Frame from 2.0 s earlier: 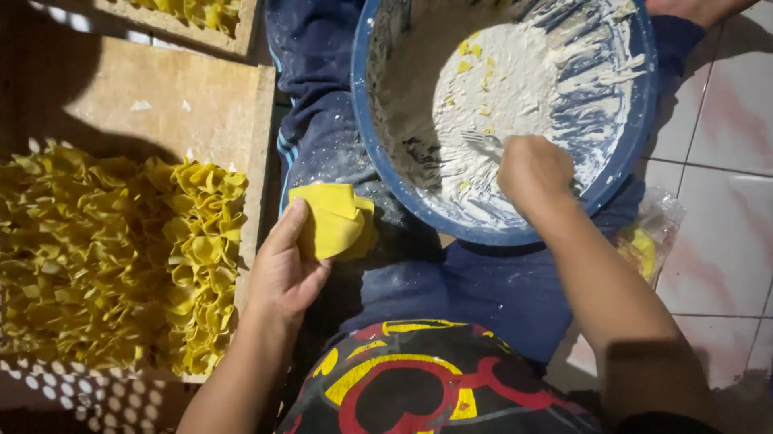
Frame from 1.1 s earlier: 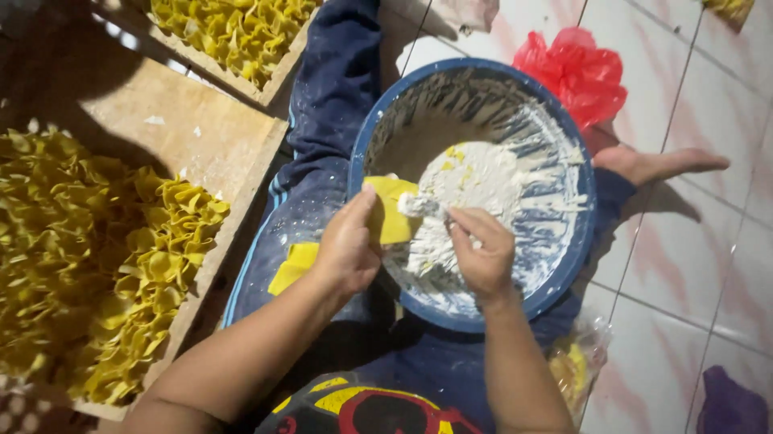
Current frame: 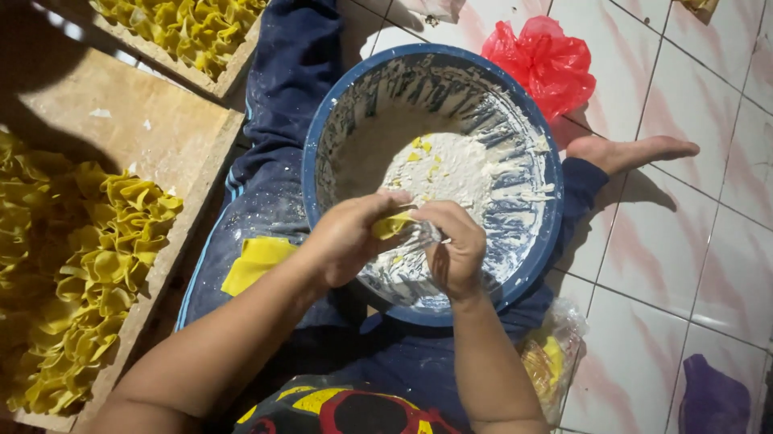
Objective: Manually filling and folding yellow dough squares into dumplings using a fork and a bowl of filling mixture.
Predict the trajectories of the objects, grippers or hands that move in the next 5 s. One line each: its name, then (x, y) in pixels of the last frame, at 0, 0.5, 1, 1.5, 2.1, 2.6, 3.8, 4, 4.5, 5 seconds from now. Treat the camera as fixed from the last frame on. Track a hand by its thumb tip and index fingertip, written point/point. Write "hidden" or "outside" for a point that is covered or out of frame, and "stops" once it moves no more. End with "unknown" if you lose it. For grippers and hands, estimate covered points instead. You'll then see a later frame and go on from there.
metal fork: (435, 237) (445, 256) (445, 213) (442, 218) (463, 196) (442, 191) (417, 197) (417, 193) (417, 202) (371, 247)
yellow dough square: (391, 224) (406, 228) (409, 221) (418, 218) (273, 179) (205, 173) hidden hidden hidden hidden
yellow dough square: (257, 264) (257, 264) (257, 264) (257, 264) (257, 264) (257, 264) (298, 248) (291, 248) (258, 232) (309, 241)
left hand: (394, 196)/(403, 199) (408, 225)/(409, 209) (402, 220)/(402, 207) (408, 228)/(415, 204) (279, 187)/(274, 169) (209, 182)/(199, 181) (315, 290)/(315, 288) (310, 284)/(308, 287) (250, 215)/(262, 213) (297, 220)/(322, 219)
right hand: (410, 220)/(410, 216) (405, 227)/(410, 222) (428, 217)/(422, 211) (411, 229)/(421, 214) (445, 206)/(444, 199) (435, 201)/(434, 193) (427, 205)/(421, 202) (428, 204)/(423, 200) (425, 217)/(416, 208) (374, 252)/(368, 240)

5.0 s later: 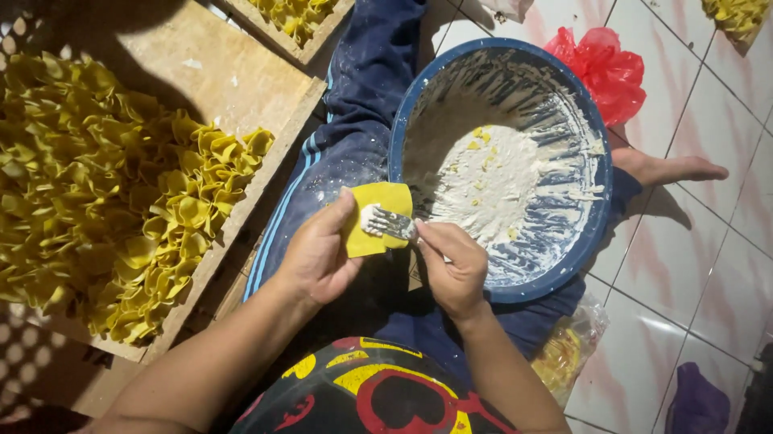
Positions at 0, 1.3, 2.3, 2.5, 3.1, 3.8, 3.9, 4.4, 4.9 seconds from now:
metal fork: (414, 233) (422, 246) (426, 226) (416, 222) (471, 196) (452, 207) (450, 206) (453, 181) (459, 199)
yellow dough square: (378, 218) (396, 223) (414, 222) (398, 223) (244, 121) hidden hidden hidden hidden
yellow dough square: (345, 214) (345, 214) (345, 214) (345, 214) (345, 214) (388, 211) (403, 202) (373, 183) (405, 178)
left hand: (344, 193)/(365, 196) (392, 236)/(397, 218) (408, 241)/(414, 217) (397, 236)/(397, 228) (240, 130)/(226, 127) (359, 250)/(357, 246) (353, 230)/(354, 229) (344, 182)/(352, 178) (349, 157)/(366, 163)
right hand: (415, 238)/(413, 225) (398, 233)/(394, 226) (414, 223)/(408, 221) (404, 227)/(401, 220) (482, 211)/(478, 202) (462, 210)/(457, 216) (458, 206)/(452, 209) (462, 197)/(457, 188) (468, 209)/(463, 199)

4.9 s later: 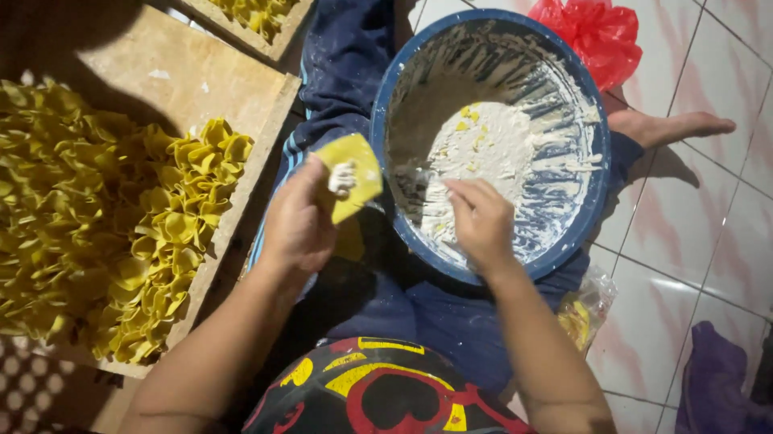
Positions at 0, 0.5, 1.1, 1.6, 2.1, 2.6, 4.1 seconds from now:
metal fork: (438, 183) (428, 171) (435, 181) (427, 172) (424, 181) (416, 224) (454, 189)
yellow dough square: (347, 177) (348, 184) (366, 184) (376, 190) (365, 193) (414, 231) (440, 214)
left hand: (313, 156)/(333, 160) (312, 169)/(339, 174) (318, 162)/(340, 173) (328, 160)/(351, 168) (313, 154)/(341, 165) (376, 181)/(398, 194) (402, 201)/(402, 179)
right hand: (450, 192)/(442, 183) (436, 181)/(432, 182) (444, 190)/(446, 193) (436, 178)/(429, 170) (418, 185)/(418, 169) (411, 233)/(396, 195) (418, 203)/(416, 184)

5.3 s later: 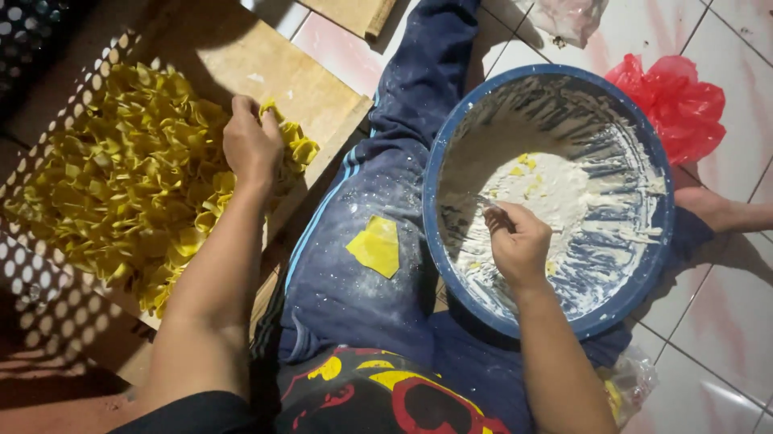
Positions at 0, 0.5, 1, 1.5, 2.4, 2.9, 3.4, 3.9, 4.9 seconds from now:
metal fork: (493, 206) (508, 198) (487, 206) (485, 217) (500, 194) (533, 195) (530, 211) (504, 226) (510, 239)
yellow dough square: (376, 246) (376, 246) (395, 226) (382, 207) (489, 202) (507, 216) (496, 216) (488, 207) (493, 211)
left hand: (269, 114)/(257, 112) (315, 166)/(311, 149) (398, 256)/(394, 256) (365, 184)/(368, 192) (469, 195)/(486, 198) (472, 201)/(486, 207) (460, 192)/(465, 198) (463, 189)/(468, 183) (462, 182)/(478, 182)
right hand: (490, 208)/(484, 210) (506, 207)/(508, 196) (493, 211)/(489, 209) (490, 224)/(487, 224) (475, 217)/(486, 201) (515, 204)/(513, 203) (527, 213)/(512, 212) (510, 234)/(507, 222) (488, 242)/(501, 228)

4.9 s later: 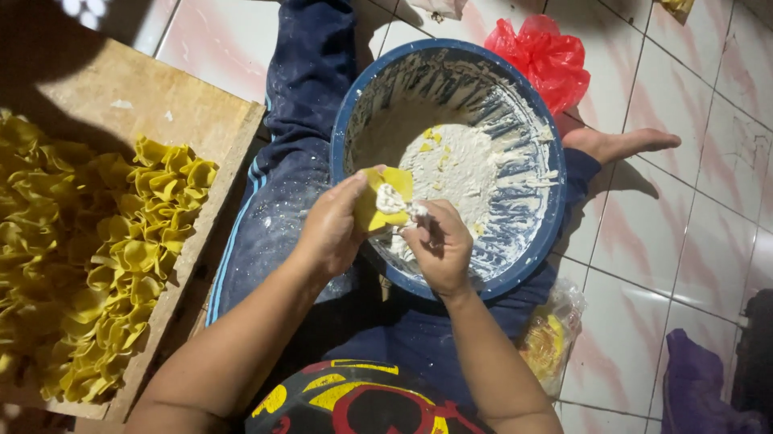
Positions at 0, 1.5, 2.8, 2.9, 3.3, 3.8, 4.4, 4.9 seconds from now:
metal fork: (424, 219) (450, 209) (465, 206) (466, 203) (460, 200) (432, 185) (452, 208) (465, 228)
yellow dough square: (385, 199) (413, 217) (335, 178) (271, 155) (127, 123) hidden hidden hidden
left hand: (363, 174)/(382, 171) (405, 216)/(408, 200) (339, 185)/(339, 173) (271, 156)/(271, 142) (127, 123)/(118, 123) (202, 175)/(191, 155) (352, 251)/(363, 227) (442, 292)/(441, 291)
right hand: (404, 227)/(413, 211) (429, 213)/(428, 198) (448, 203)/(438, 209) (449, 204)/(438, 208) (446, 202)/(437, 203) (435, 194)/(429, 200) (461, 217)/(460, 219) (463, 238)/(457, 225)

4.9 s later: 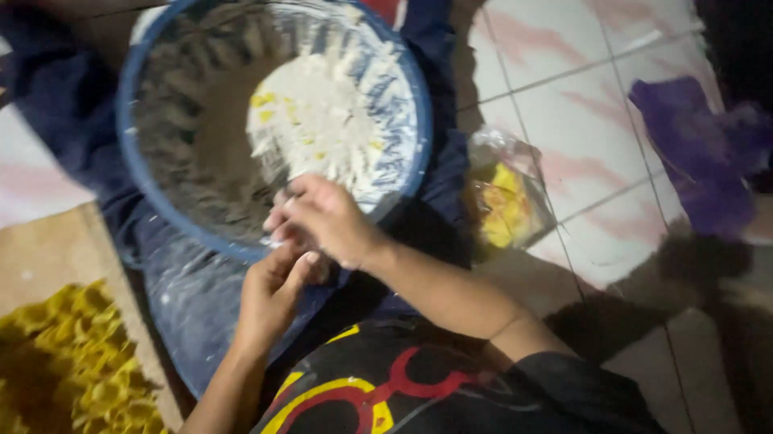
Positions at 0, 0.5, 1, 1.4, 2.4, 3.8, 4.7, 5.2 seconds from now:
metal fork: (285, 190) (299, 204) (301, 208) (305, 207) (307, 198) outside outside (126, 279)
stack of yellow dough squares: hidden hidden hidden hidden hidden (205, 336) (98, 362) (93, 351)
left hand: (319, 258)/(323, 256) (324, 259)/(331, 253) (326, 262)/(331, 257) (326, 258)/(332, 252) (324, 241)/(333, 246) (70, 377)/(101, 364) outside/(23, 386) (146, 373)/(145, 353)
right hand: (287, 202)/(279, 193) (510, 175)/(498, 169) (515, 197)/(514, 196) (505, 201)/(503, 200) (481, 208)/(479, 184) (206, 344)/(192, 290) (116, 357)/(92, 362) (117, 293)/(126, 311)

